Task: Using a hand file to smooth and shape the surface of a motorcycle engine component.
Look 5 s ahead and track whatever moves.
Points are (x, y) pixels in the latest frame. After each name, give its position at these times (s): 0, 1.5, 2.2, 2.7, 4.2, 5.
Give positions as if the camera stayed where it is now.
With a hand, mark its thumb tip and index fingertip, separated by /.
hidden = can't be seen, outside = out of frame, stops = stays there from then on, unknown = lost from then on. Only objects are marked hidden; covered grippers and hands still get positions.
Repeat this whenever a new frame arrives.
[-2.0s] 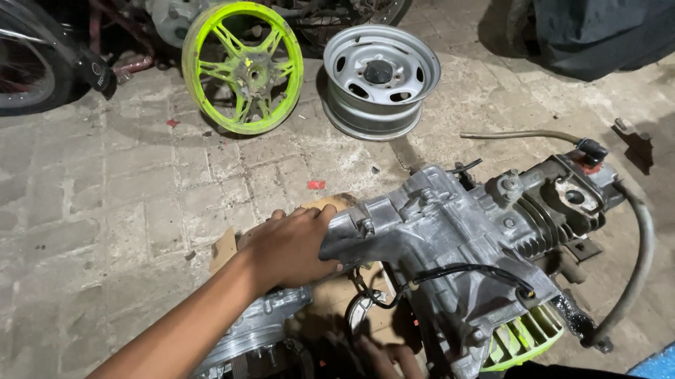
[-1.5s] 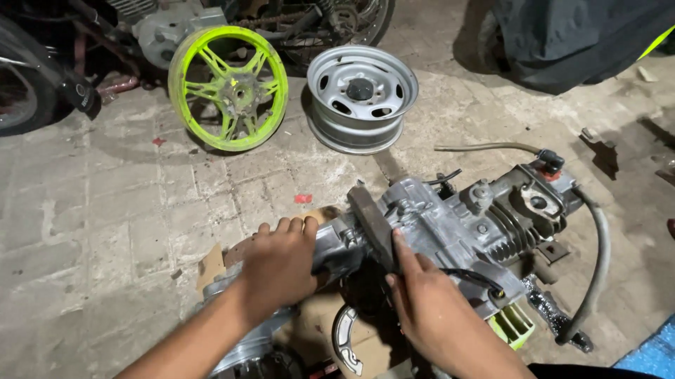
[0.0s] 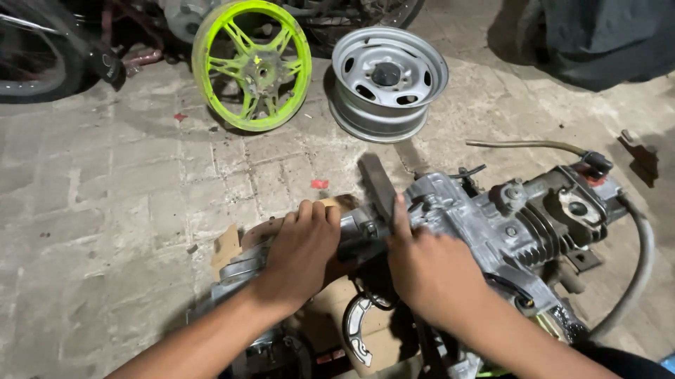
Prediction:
wooden-handled wire brush: (382, 195) (390, 198) (390, 209) (387, 206) (385, 196) (403, 238)
left hand: (312, 241)/(322, 224) (311, 240)/(322, 220) (323, 243)/(328, 218) (339, 263)/(328, 221) (347, 257)/(333, 225) (358, 260)/(331, 229)
right hand: (393, 245)/(406, 197) (401, 249)/(417, 204) (398, 264)/(414, 215) (392, 267)/(407, 215) (395, 249)/(408, 199) (416, 293)/(427, 235)

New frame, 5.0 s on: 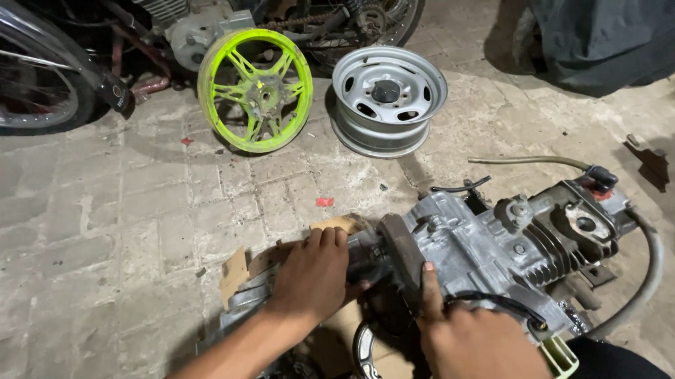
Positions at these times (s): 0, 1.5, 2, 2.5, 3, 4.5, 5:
wooden-handled wire brush: (406, 258) (448, 277) (505, 247) (566, 239) (538, 318) outside outside
left hand: (363, 281)/(335, 250) (332, 277)/(321, 247) (333, 279)/(326, 248) (358, 282)/(358, 227) (417, 349)/(409, 322) (390, 345)/(419, 290) (367, 348)/(398, 298)
right hand: (422, 315)/(430, 255) (506, 300)/(480, 281) (548, 294)/(538, 254) (605, 315)/(607, 254) (593, 364)/(581, 321) outside (591, 366)/(612, 364)

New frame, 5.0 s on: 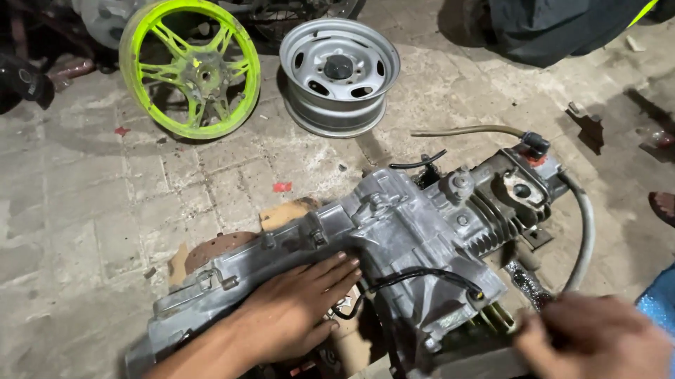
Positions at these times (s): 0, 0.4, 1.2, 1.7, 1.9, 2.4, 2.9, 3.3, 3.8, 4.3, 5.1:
wooden-handled wire brush: (487, 361) (499, 352) (387, 246) (417, 222) (406, 248) (417, 274) (418, 251) (432, 251) (481, 221) (471, 237) (451, 237)
gray metal scooter engine: (399, 234) (396, 231) (381, 226) (384, 224) (387, 222) (391, 226) (383, 229) stops
left hand: (325, 327)/(354, 274) (354, 304)/(359, 300) (354, 353)/(367, 349) (362, 350)/(372, 339) (359, 349)/(347, 353) (357, 345)/(344, 347) (353, 351)/(341, 348) (356, 348)/(342, 344) (356, 342)/(337, 349) (355, 339)/(330, 342) (353, 337)/(333, 340)
right hand: (532, 317)/(549, 312) (523, 304)/(546, 326) (409, 199)/(433, 219) (445, 182)/(454, 187) (437, 201)/(444, 211) (443, 216)/(455, 230) (443, 204)/(459, 217) (457, 204)/(464, 216) (519, 184)/(541, 204) (506, 201)/(513, 198) (495, 197)/(504, 203)

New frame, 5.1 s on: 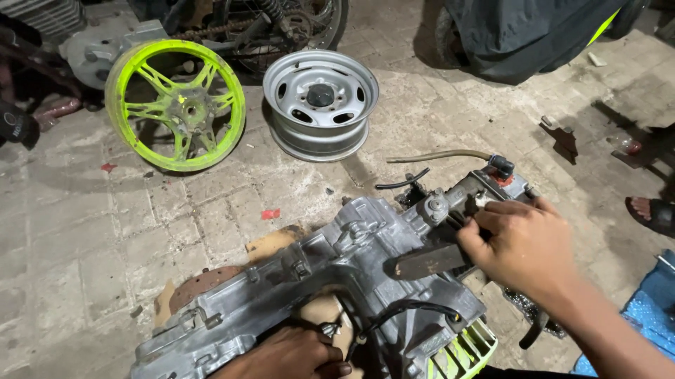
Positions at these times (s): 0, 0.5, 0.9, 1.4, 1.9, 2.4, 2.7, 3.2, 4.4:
wooden-handled wire brush: (435, 261) (447, 236) (456, 232) (430, 254) (413, 262) (428, 262) (440, 254) (435, 254) (459, 260)
gray metal scooter engine: (371, 256) (370, 256) (374, 255) (366, 260) (357, 263) (373, 265) (371, 264) (372, 262) (377, 261)
left hand: (345, 370)/(325, 375) (349, 370)/outside (346, 372)/outside outside/(336, 375) (322, 378)/(327, 366) outside/(345, 367) (346, 367)/(357, 361) (336, 362)/(352, 373) outside/(349, 377)
right hand: (472, 221)/(483, 225) (481, 207)/(497, 215) (486, 203)/(505, 214) (471, 212)/(488, 227) (451, 225)/(468, 246) (453, 243)/(483, 273) (461, 282)/(454, 238) (458, 279)/(452, 242) (487, 285)/(472, 247)

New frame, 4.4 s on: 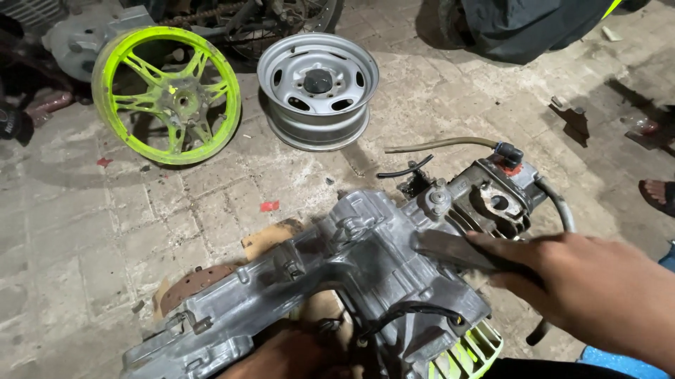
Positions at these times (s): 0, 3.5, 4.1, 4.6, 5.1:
wooden-handled wire brush: (462, 252) (436, 237) (470, 248) (467, 248) (456, 240)
right hand: (492, 278)/(476, 238) (474, 267)/(442, 229) (506, 277)/(468, 241) (500, 275)/(460, 237) (487, 276)/(453, 232)

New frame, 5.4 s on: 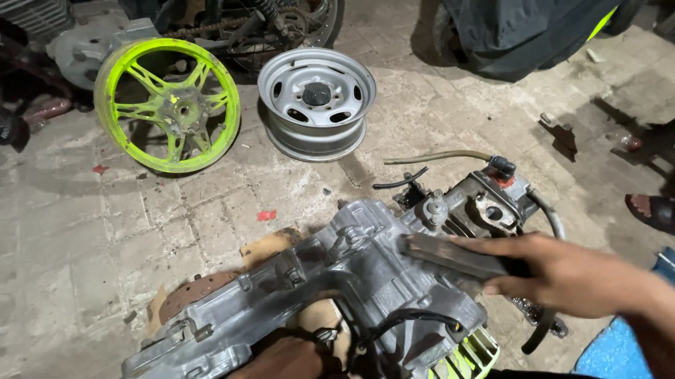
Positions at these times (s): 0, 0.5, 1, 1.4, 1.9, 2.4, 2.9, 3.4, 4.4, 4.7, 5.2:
wooden-handled wire brush: (456, 256) (457, 257) (431, 254) (425, 249) (426, 246) (421, 243) (390, 247) (382, 247) (388, 234) (439, 214) (414, 225)
left hand: (324, 376)/(327, 378) outside (322, 374)/(320, 371) (351, 366)/(347, 329) (333, 335)/(342, 291) (310, 288)/(286, 239) (315, 295)/(292, 240) (315, 295)/(294, 240) (325, 286)/(295, 239) (320, 286)/(296, 237) (317, 285)/(294, 237)
right hand: (490, 292)/(454, 251) (482, 284)/(454, 244) (451, 274)/(431, 246) (446, 271)/(427, 243) (445, 268)/(427, 240) (439, 265)/(420, 236) (408, 252)/(387, 232) (413, 252)/(390, 241) (419, 239)/(380, 225) (428, 240)/(431, 198) (414, 251)/(412, 207)

